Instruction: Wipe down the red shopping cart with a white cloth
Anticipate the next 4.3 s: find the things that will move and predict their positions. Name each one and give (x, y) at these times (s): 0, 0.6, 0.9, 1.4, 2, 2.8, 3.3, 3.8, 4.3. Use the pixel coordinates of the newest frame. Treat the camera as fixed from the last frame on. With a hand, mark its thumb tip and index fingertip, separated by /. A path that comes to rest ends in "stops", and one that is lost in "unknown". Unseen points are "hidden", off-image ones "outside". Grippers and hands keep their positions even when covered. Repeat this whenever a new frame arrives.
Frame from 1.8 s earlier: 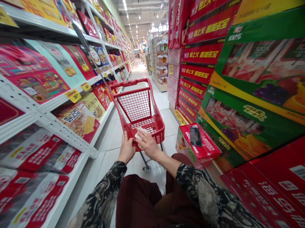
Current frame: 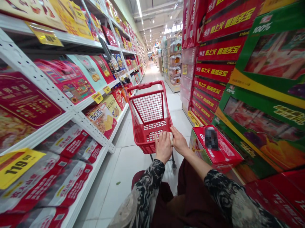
red shopping cart: (152, 122) (150, 119) (150, 118) (150, 118) (149, 119) (151, 118) (150, 117) (148, 117) (149, 115)
white cloth: (171, 137) (161, 134) (147, 137) (156, 131) (164, 133) (151, 132) (159, 131) (170, 127) (177, 130)
left hand: (168, 143)/(169, 132) (157, 140)/(158, 130) (143, 142)/(146, 133) (156, 137)/(156, 129) (158, 139)/(162, 131) (148, 137)/(149, 129) unknown
right hand: (174, 135)/(170, 126) (170, 136)/(166, 128) (171, 135)/(167, 126) (171, 134)/(167, 125) (169, 133)/(165, 125) (173, 132)/(169, 123) (158, 140)/(155, 127) (170, 130)/(171, 119) (176, 135)/(176, 126)

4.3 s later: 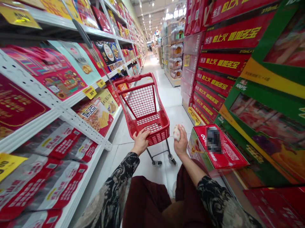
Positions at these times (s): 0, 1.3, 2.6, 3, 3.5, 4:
white cloth: (177, 132) (154, 145) (153, 137) (163, 137) (166, 143) (165, 137)
left hand: (146, 142)/(153, 133) (136, 147)/(142, 136) unknown
right hand: (176, 139)/(176, 128) (156, 152)/(151, 148) (155, 145)/(150, 141) (164, 142)/(161, 135) (168, 146)/(164, 140) (166, 143)/(162, 136)

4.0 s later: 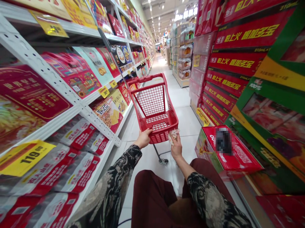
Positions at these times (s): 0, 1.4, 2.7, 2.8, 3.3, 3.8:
white cloth: (173, 135) (161, 131) (175, 132) (177, 131) (177, 127) (176, 134)
left hand: (148, 138)/(154, 132) (152, 142)/(157, 133) (164, 139)/(167, 127) (161, 138)/(163, 125) (161, 135)/(164, 123) (158, 133)/(161, 120)
right hand: (173, 141)/(170, 133) (164, 138)/(158, 132) (176, 137)/(171, 131) (179, 136)/(173, 130) (176, 135)/(172, 127) (179, 141)/(173, 138)

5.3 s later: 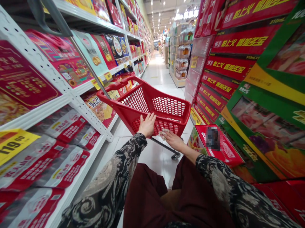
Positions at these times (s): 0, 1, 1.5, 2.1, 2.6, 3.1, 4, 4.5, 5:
red shopping cart: (149, 110) (151, 112) (153, 114) stops
white cloth: (164, 134) (165, 122) (157, 130) (153, 132) (148, 131) (139, 128) (138, 120) (151, 131) (166, 135)
left hand: (151, 125)/(156, 115) (142, 121)/(144, 111) (138, 122)/(141, 110) (134, 119)/(137, 108) (130, 119)/(134, 109) (121, 117)/(127, 108) (126, 117)/(132, 108) (126, 117)/(131, 109) (146, 125)/(151, 115)
right hand: (166, 139)/(160, 137) (168, 129)/(162, 126) (162, 136)/(155, 133) (158, 138)/(152, 135) (152, 136)/(145, 134) (143, 133)/(136, 131) (141, 129)/(135, 126) (155, 136)/(149, 134) (168, 140)/(162, 137)

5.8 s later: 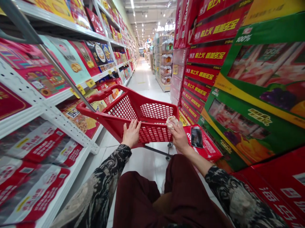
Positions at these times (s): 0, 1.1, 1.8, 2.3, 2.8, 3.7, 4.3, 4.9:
white cloth: (171, 122) (162, 125) (171, 126) (151, 124) (137, 121) (122, 120) (113, 119) (126, 121)
left hand: (136, 132)/(140, 122) (157, 129)/(159, 120) (170, 129)/(170, 122) (151, 126)/(153, 120) (138, 125)/(140, 119) (120, 123)/(121, 117) (114, 122)/(114, 116) (124, 123)/(127, 117)
right hand: (172, 134)/(165, 128) (166, 132)/(162, 120) (172, 131)/(175, 120) (165, 131)/(164, 124) (165, 129)/(162, 125) (161, 126)/(159, 124) (160, 129)/(159, 125) (160, 130)/(158, 124)

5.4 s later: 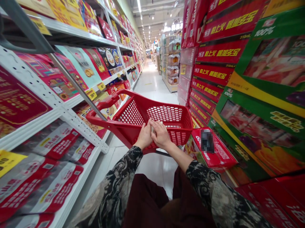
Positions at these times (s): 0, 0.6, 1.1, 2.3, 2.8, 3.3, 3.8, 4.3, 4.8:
white cloth: (152, 125) (184, 130) (184, 129) (190, 127) (178, 129) (165, 130) (155, 125) (151, 126) (149, 125)
left hand: (153, 132)/(153, 119) (150, 134)/(150, 124) (149, 134)/(150, 124) (150, 135)/(151, 125) (177, 133)/(176, 123) (163, 131)/(166, 125) (152, 128)/(155, 121) (148, 127)/(150, 122) (146, 128)/(149, 121)
right hand: (153, 132)/(151, 123) (184, 133)/(180, 127) (184, 133)/(180, 126) (191, 133)/(186, 127) (178, 137)/(178, 124) (184, 138)/(180, 128) (179, 137)/(176, 127) stops

